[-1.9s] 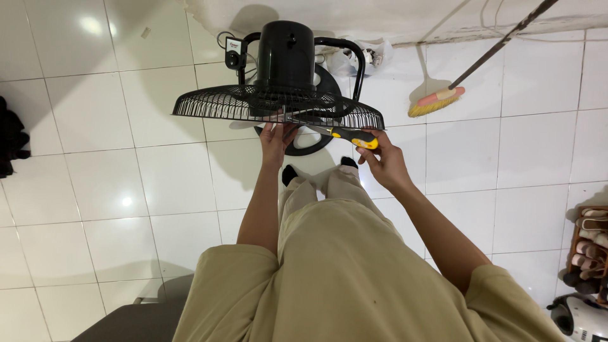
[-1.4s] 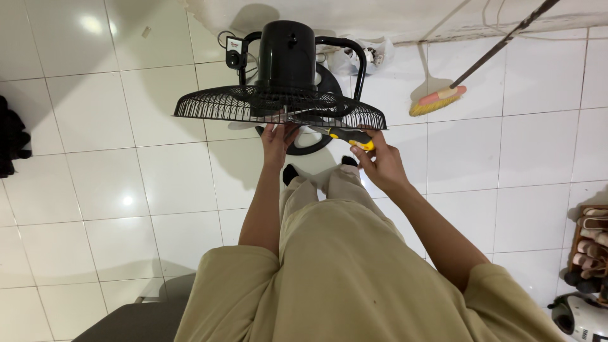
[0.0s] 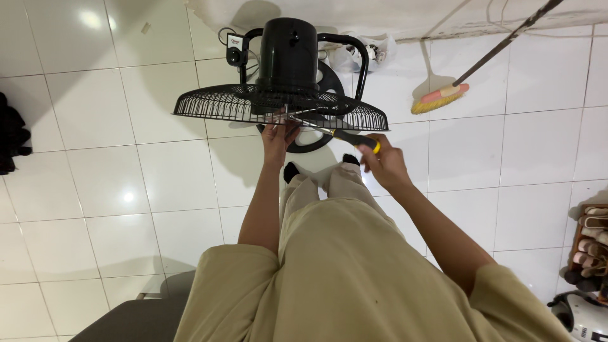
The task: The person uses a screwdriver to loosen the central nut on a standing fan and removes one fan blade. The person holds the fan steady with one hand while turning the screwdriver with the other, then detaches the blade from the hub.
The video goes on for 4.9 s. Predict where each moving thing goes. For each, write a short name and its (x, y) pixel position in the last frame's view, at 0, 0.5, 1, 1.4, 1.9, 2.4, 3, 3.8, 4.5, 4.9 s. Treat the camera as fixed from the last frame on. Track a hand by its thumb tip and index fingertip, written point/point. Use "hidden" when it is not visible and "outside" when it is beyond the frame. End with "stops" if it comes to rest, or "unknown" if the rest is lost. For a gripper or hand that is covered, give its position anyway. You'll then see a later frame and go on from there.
black and yellow screwdriver: (342, 135) (344, 133) (344, 134) (342, 135) (344, 137) (343, 136) (344, 135) (347, 134) (335, 139) (316, 135)
right hand: (361, 148)/(366, 142) (366, 141)/(371, 137) (364, 141)/(366, 132) (355, 148)/(359, 134) (372, 131)/(366, 141) (357, 152)/(360, 131) (366, 148)/(370, 139) (369, 133)/(365, 141) (342, 155)/(349, 136) (338, 153)/(325, 135)

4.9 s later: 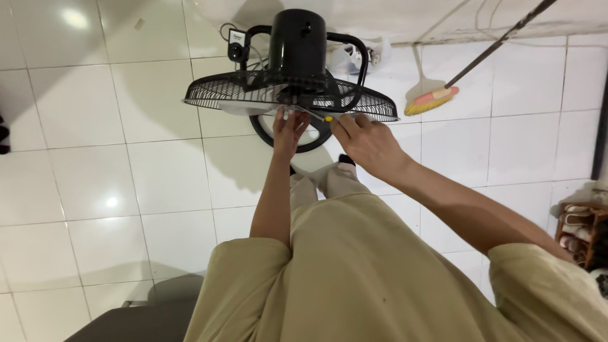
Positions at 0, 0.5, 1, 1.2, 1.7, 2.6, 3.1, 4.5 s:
black and yellow screwdriver: (330, 120) (323, 122) (323, 118) (318, 118) (319, 116) (335, 120) (344, 124) (348, 121)
right hand: (351, 138)/(339, 119) (326, 125)/(329, 120) (335, 136)/(340, 119) (325, 136)/(329, 121) (321, 122)/(328, 113) (354, 124)/(352, 122) (359, 142)/(361, 120) (364, 140)/(365, 122)

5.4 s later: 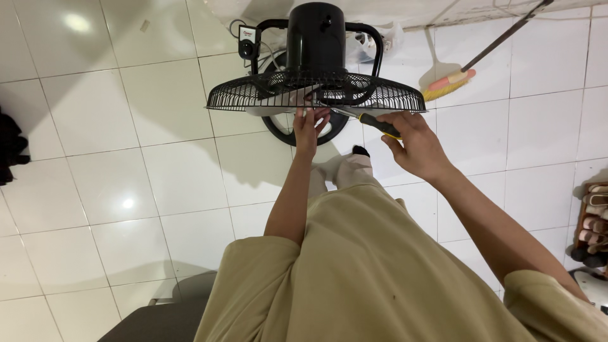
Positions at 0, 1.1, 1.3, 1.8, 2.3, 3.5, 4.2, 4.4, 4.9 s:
left hand: (309, 108)/(312, 102) (309, 109)/(314, 108) (309, 108)/(314, 104) (310, 113)/(315, 112) (314, 113)/(313, 102) (313, 114)/(313, 114) stops
right hand: (384, 138)/(381, 119) (383, 137)/(382, 119) (383, 132)/(387, 115) (381, 138)/(387, 121) (389, 138)/(394, 124) (385, 141)/(392, 125) (383, 144)/(385, 128) stops

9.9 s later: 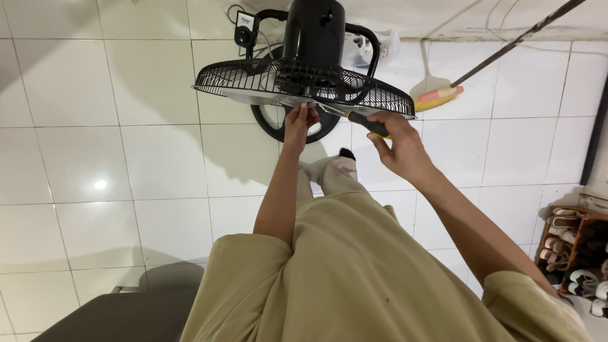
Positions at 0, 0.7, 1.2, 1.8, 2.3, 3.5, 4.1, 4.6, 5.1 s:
black and yellow screwdriver: (354, 117) (350, 113) (348, 115) (337, 111) (345, 111) (354, 118) stops
right hand: (370, 136)/(373, 119) (364, 130)/(370, 115) (362, 132)/(369, 117) (351, 131)/(356, 117) (364, 121)/(359, 105) (357, 129)/(359, 112) (360, 129)/(365, 116) stops

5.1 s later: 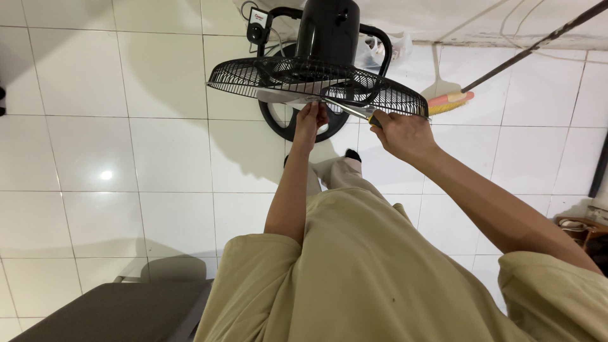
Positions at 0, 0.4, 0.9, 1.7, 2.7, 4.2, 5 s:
black and yellow screwdriver: (371, 117) (368, 117) (370, 117) (366, 118) (368, 131) (370, 127) (375, 130)
left hand: (314, 102)/(324, 107) (314, 101)/(323, 108) (317, 106)/(314, 103) (315, 104)/(315, 103) (316, 104)/(315, 103) (316, 104)/(310, 100) (319, 106)/(317, 104)
right hand: (373, 129)/(377, 118) (373, 130)/(376, 113) (374, 129)/(376, 111) (373, 130)/(376, 111) (365, 125)/(363, 134) (377, 139)/(376, 134) (380, 142)/(380, 130)

